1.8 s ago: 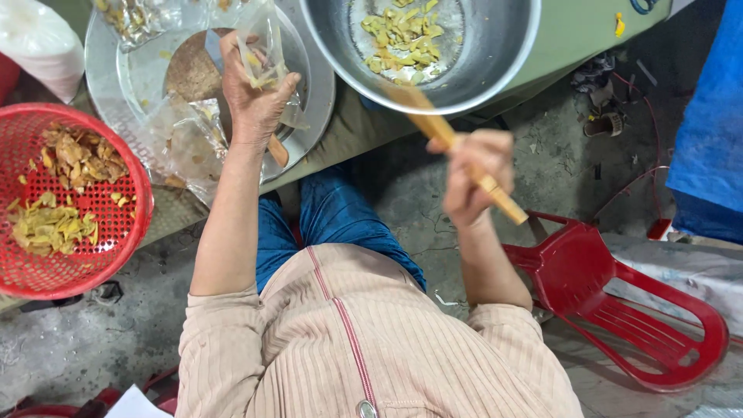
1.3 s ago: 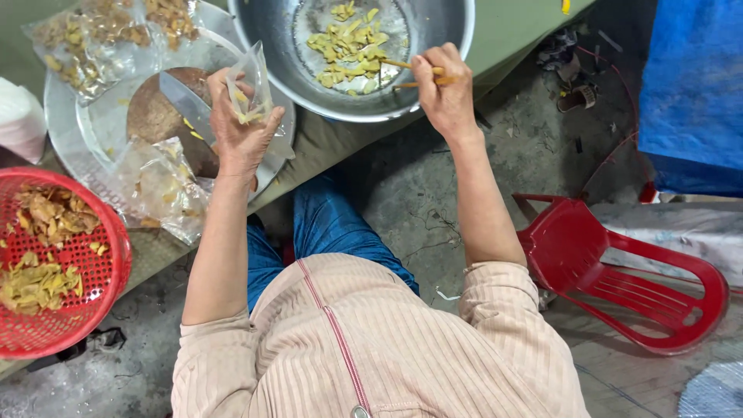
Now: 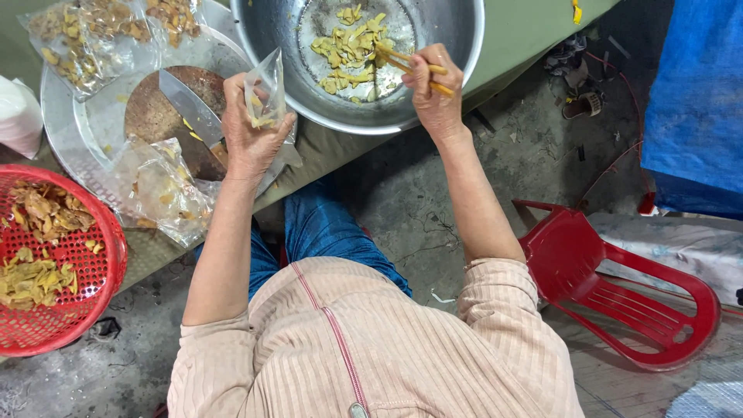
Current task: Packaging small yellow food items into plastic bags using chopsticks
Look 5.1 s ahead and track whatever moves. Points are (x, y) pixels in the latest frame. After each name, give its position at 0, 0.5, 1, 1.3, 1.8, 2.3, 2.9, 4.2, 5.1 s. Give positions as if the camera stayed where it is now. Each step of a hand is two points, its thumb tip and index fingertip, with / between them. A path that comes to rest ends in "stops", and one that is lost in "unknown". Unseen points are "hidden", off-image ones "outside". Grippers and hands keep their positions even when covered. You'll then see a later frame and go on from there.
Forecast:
clear plastic bag of yellow food: (265, 95) (273, 94) (278, 80) (293, 72) (307, 83) (299, 92) (285, 100) (289, 103) (293, 102)
pair of wooden chopsticks: (416, 69) (434, 66) (385, 98) (387, 111) (409, 127) (392, 126) (401, 62) (382, 56) (399, 114)
clump of yellow food slices: (382, 50) (343, 18) (277, 57) (285, 67) hidden hidden hidden hidden hidden
left hand: (295, 114)/(259, 92) (292, 119)/(261, 88) (307, 112)/(260, 72) (316, 102)/(278, 65) (329, 117)/(288, 74) (319, 116)/(283, 82) (311, 121)/(263, 90) (309, 122)/(269, 96) (320, 122)/(275, 91)
right hand: (419, 56)/(413, 67) (475, 70)/(456, 70) (445, 110)/(425, 111) (434, 121)/(413, 119) (438, 127)/(420, 131) (414, 122)/(396, 125) (404, 50)/(395, 52) (385, 47)/(383, 56) (431, 110)/(415, 115)

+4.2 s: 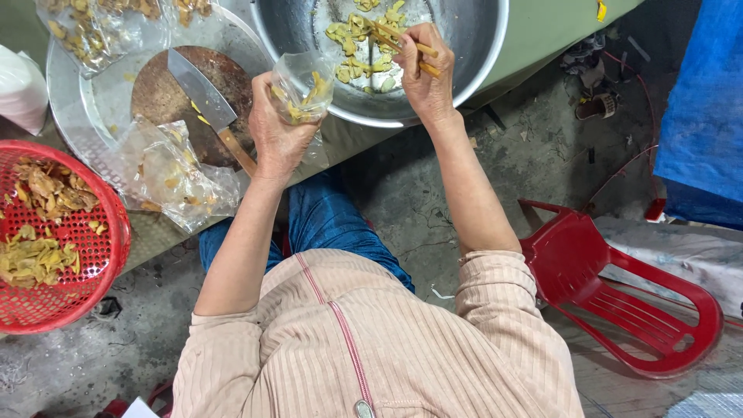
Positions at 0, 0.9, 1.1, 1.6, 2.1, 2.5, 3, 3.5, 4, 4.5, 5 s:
pair of wooden chopsticks: (403, 44) (422, 106) (421, 113) (432, 50) (427, 43) (435, 44) (417, 47) (456, 61) (411, 120) (442, 56) (425, 25)
clump of yellow food slices: hidden (315, 70) (325, 90) hidden hidden hidden hidden hidden hidden hidden hidden
clump of yellow food slices: hidden hidden hidden hidden hidden hidden (380, 35) (379, 20) (324, 102) hidden hidden
left hand: (324, 110)/(284, 81) (335, 111)/(291, 76) (328, 118)/(295, 80) (329, 111)/(291, 82) (328, 108)/(291, 81) (329, 110)/(291, 82) (327, 113)/(291, 83) (329, 112)/(291, 85) (339, 116)/(299, 87) (329, 118)/(292, 91) (320, 116)/(285, 91)
right hand: (407, 35)/(404, 44) (457, 104)/(439, 108) (450, 109)/(433, 110) (440, 39)/(434, 45) (432, 29)/(425, 40) (444, 34)/(434, 23) (420, 32)/(413, 41) (479, 48)/(465, 57) (424, 112)/(408, 114) (448, 42)/(439, 51) (427, 14)/(421, 22)

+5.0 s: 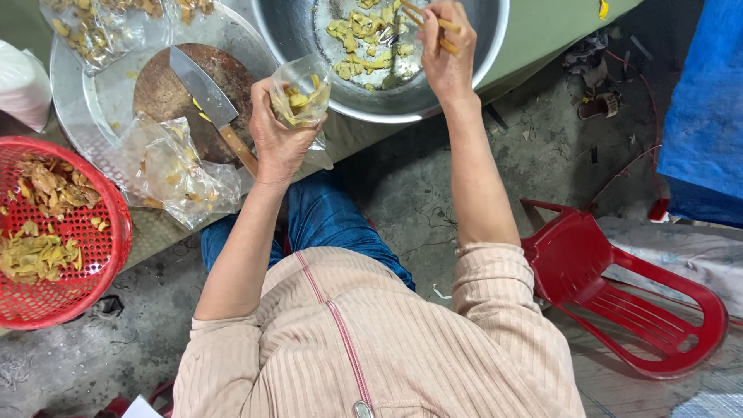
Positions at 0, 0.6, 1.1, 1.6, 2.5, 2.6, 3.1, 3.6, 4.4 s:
clear plastic bag of yellow food: (301, 94) (300, 93) (297, 94) (303, 93) (301, 94) (302, 94) (309, 101) (334, 122) (314, 112)
pair of wooden chopsticks: (427, 22) (414, 7) (417, 25) (399, 32) (436, 61) (437, 82) (435, 124) (421, 124) (431, 133)
clump of yellow food slices: hidden hidden hidden hidden (347, 22) (334, 41) (325, 92) hidden hidden
left hand: (322, 113)/(288, 88) (322, 113)/(286, 88) (318, 112)/(283, 86) (319, 112)/(287, 90) (321, 111)/(285, 90) (322, 111)/(286, 89) (330, 115)/(294, 92) (334, 148)/(319, 98) (293, 147)/(297, 144)
right hand: (429, 10)/(423, 19) outside (416, 11)/(411, 20) (400, 17)/(398, 29) (462, 51)/(447, 58) (472, 76)/(453, 81) (460, 121)/(439, 118) (431, 101)/(412, 116) (458, 116)/(435, 122)

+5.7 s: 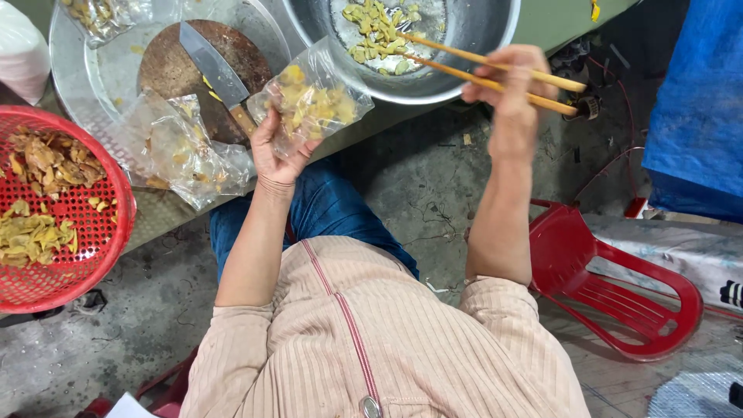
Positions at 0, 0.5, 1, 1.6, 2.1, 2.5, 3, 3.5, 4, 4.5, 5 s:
clear plastic bag of yellow food: (310, 102) (307, 94) (311, 92) (314, 85) (315, 84) (327, 103) (339, 107) (344, 109) (321, 99) (301, 84) (309, 91)
pair of wooden chopsticks: (491, 72) (426, 51) (432, 53) (478, 72) (443, 99) (428, 96) (421, 100) (420, 98) (473, 82) (449, 54) (455, 78)
clump of yellow food slices: hidden hidden (387, 32) (392, 21) (348, 68) hidden hidden hidden hidden hidden hidden
left hand: (274, 114)/(290, 97) (272, 106)/(290, 91) (277, 107)/(295, 93) (280, 101)/(296, 87) (281, 96)/(303, 87) (291, 104)/(308, 70) (287, 96)/(317, 71) (282, 94)/(326, 75) (293, 103)/(295, 71) (268, 97)/(283, 78) (291, 103)/(294, 87)
right hand: (517, 56)/(493, 60) (433, 38)/(425, 46) (440, 40)/(429, 46) (512, 67)/(492, 69) (478, 87)/(454, 94) (430, 76)/(416, 87) (449, 83)/(434, 93) (447, 83)/(431, 91) (510, 67)/(487, 75) (453, 44)/(446, 51) (483, 66)/(464, 72)

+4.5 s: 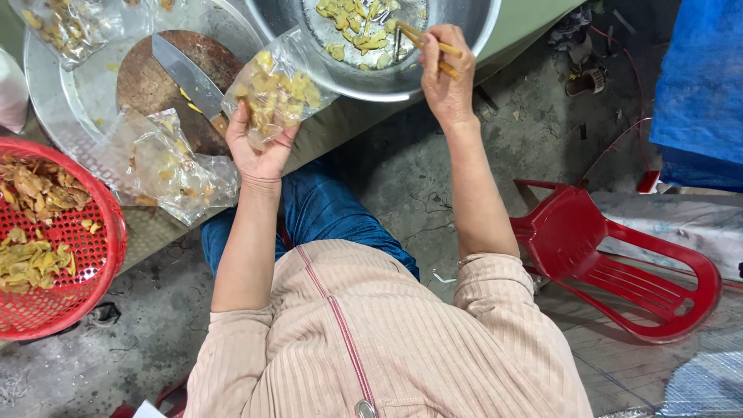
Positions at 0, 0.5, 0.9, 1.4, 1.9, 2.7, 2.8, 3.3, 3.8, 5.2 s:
clear plastic bag of yellow food: (279, 88) (289, 94) (279, 99) (271, 89) (281, 87) (279, 88) (275, 86) (277, 87) (283, 86) (292, 97)
pair of wooden chopsticks: (427, 45) (432, 72) (408, 98) (400, 85) (438, 36) (405, 13) (400, 18) (399, 27) (426, 34) (395, 79)
left hand: (246, 106)/(260, 84) (271, 109)/(274, 91) (259, 113)/(264, 94) (264, 122)/(265, 104) (267, 121)/(269, 110) (263, 118)/(267, 105) (259, 119)/(261, 113) (261, 118)/(264, 110) (267, 118)/(270, 105) (277, 120)/(284, 98)
right hand: (430, 34)/(425, 41) (460, 58)/(441, 66) (443, 81)/(417, 90) (440, 65)/(416, 76) (448, 19)/(437, 28) (399, 2)/(393, 12) (395, 6)/(392, 17) (400, 12)/(395, 22) (445, 17)/(432, 27) (406, 52)/(391, 69)

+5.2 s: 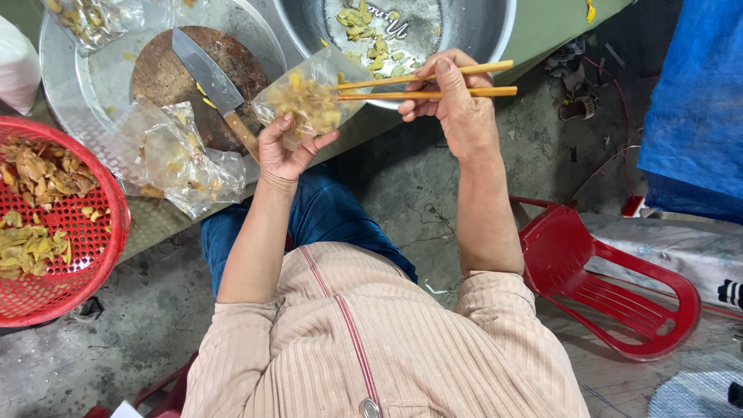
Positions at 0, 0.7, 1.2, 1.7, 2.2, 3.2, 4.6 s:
pair of wooden chopsticks: (423, 86) (412, 18) (409, 22) (415, 26) (411, 42) (463, 67) (434, 61)
left hand: (293, 119)/(300, 98) (277, 118)/(286, 101) (276, 121)/(286, 104) (275, 121)/(282, 108) (277, 120)/(284, 106) (281, 116)/(288, 101) (281, 118)/(292, 101)
right hand: (437, 61)/(419, 76) (420, 9)/(407, 14) (410, 10)/(402, 12) (419, 11)/(409, 19) (416, 27)/(407, 36) (502, 55)/(480, 64) (439, 48)/(428, 52)

